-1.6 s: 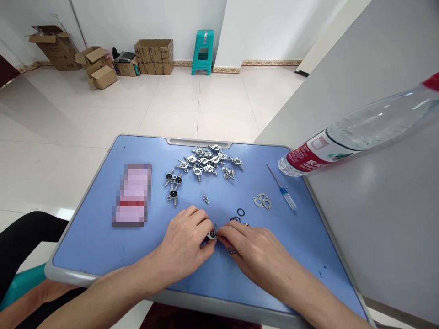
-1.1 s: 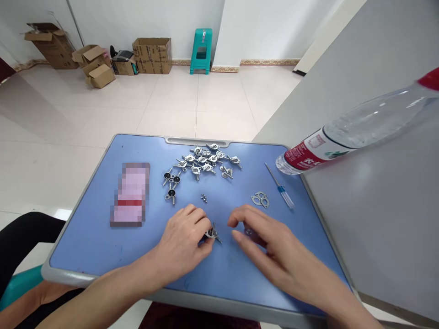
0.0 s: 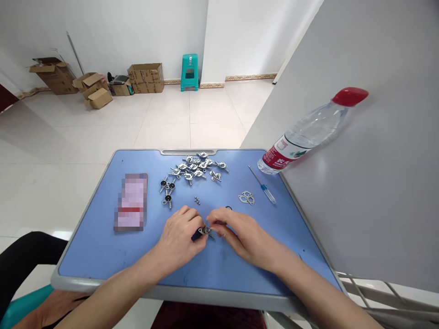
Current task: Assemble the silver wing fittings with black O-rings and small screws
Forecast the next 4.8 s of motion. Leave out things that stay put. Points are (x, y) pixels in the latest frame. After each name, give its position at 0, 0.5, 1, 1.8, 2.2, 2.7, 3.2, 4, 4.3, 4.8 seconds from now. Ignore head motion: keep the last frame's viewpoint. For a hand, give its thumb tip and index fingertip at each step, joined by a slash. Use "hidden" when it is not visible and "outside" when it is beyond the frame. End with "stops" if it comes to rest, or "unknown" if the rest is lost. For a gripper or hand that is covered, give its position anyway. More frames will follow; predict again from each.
small purple-handled screwdriver: (218, 224) (212, 226) (213, 227) (213, 225) (213, 224) (216, 224) (245, 202) (203, 215) (203, 219) (228, 190)
small silver screw: (199, 202) (199, 202) (199, 202) (199, 202) (199, 202) (199, 202) (199, 202) (200, 201) (200, 201) (216, 190)
right hand: (214, 225)/(210, 231) (218, 229)/(201, 223) (215, 230)/(202, 221) (213, 240)/(195, 242) (221, 228)/(204, 219) (213, 226)/(207, 216) (243, 187)/(230, 184) (201, 200)/(200, 201) (206, 200)/(204, 203) (219, 190)/(218, 194)

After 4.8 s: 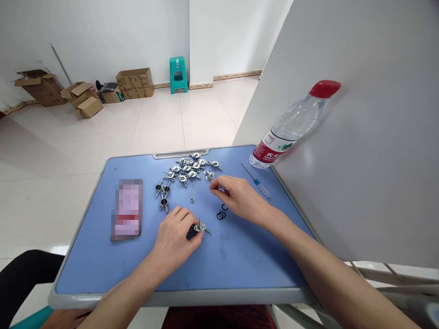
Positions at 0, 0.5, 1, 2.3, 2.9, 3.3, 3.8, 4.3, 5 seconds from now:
small purple-handled screwdriver: (222, 189) (221, 200) (220, 212) hidden hidden (214, 222) (214, 226) stops
small silver screw: (210, 190) (210, 233) (208, 213) (212, 225) (211, 230) (205, 225) hidden hidden hidden
left hand: (195, 228)/(197, 230) (198, 240)/(192, 234) (198, 253)/(198, 259) (197, 234)/(206, 226) (202, 228)/(207, 229) (200, 229)/(203, 231) (200, 231)/(201, 233) stops
right hand: (213, 190)/(212, 194) (227, 230)/(214, 240) (215, 212)/(211, 218) (224, 222)/(223, 235) (225, 227)/(226, 241) (214, 223)/(210, 231) (216, 225)/(205, 229) (209, 226)/(209, 239) (208, 228)/(207, 234)

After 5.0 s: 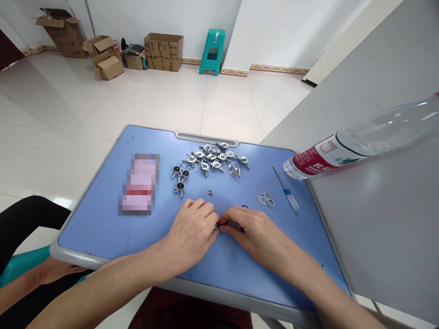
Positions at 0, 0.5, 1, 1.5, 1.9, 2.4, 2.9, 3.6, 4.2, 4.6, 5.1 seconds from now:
small purple-handled screwdriver: (235, 226) (245, 220) (255, 210) (243, 211) (233, 219) (233, 221) (225, 222) (238, 218) (234, 224) (231, 221) (235, 219)
right hand: (224, 224)/(222, 230) (236, 215)/(232, 223) (244, 202)/(240, 218) (236, 208)/(231, 221) (234, 217)/(226, 223) (234, 219)/(228, 226) (232, 221)/(215, 223) (243, 219)/(224, 208) (240, 220)/(226, 213) (237, 220)/(224, 210) (236, 219)/(222, 205)

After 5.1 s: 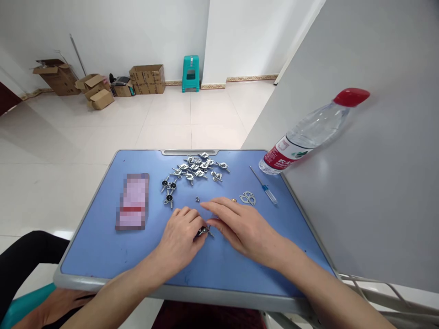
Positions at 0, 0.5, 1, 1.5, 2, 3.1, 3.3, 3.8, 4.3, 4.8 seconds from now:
right hand: (211, 220)/(201, 210) (217, 219)/(201, 213) (213, 220)/(204, 217) (210, 221)/(206, 221) (213, 225)/(200, 222) (215, 222)/(203, 221) (214, 223)/(206, 225) (216, 224)/(198, 218) (209, 222)/(211, 229) (215, 224)/(205, 224)

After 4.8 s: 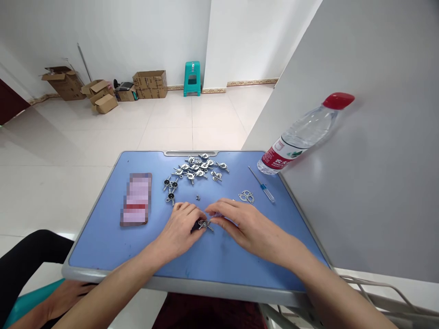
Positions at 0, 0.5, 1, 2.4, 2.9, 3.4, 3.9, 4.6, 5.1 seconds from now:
small purple-handled screwdriver: (211, 216) (215, 214) (210, 213) hidden hidden (202, 215) hidden hidden (210, 213)
right hand: (214, 217)/(205, 218) (211, 216)/(211, 222) (208, 214)/(206, 220) (205, 213)/(195, 213) (203, 213)/(195, 214) (207, 212)/(191, 207) (204, 213)/(194, 214) (204, 214)/(192, 213) (202, 213)/(200, 216)

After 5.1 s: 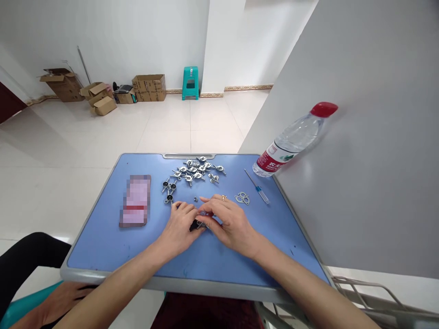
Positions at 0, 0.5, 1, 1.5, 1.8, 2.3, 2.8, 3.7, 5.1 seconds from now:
right hand: (200, 214)/(198, 217) (208, 215)/(189, 212) (201, 216)/(197, 223) (200, 215)/(198, 221) (200, 218)/(194, 218) (204, 212)/(199, 218) (217, 202)/(214, 207) (212, 211)/(207, 216) (209, 212)/(214, 223)

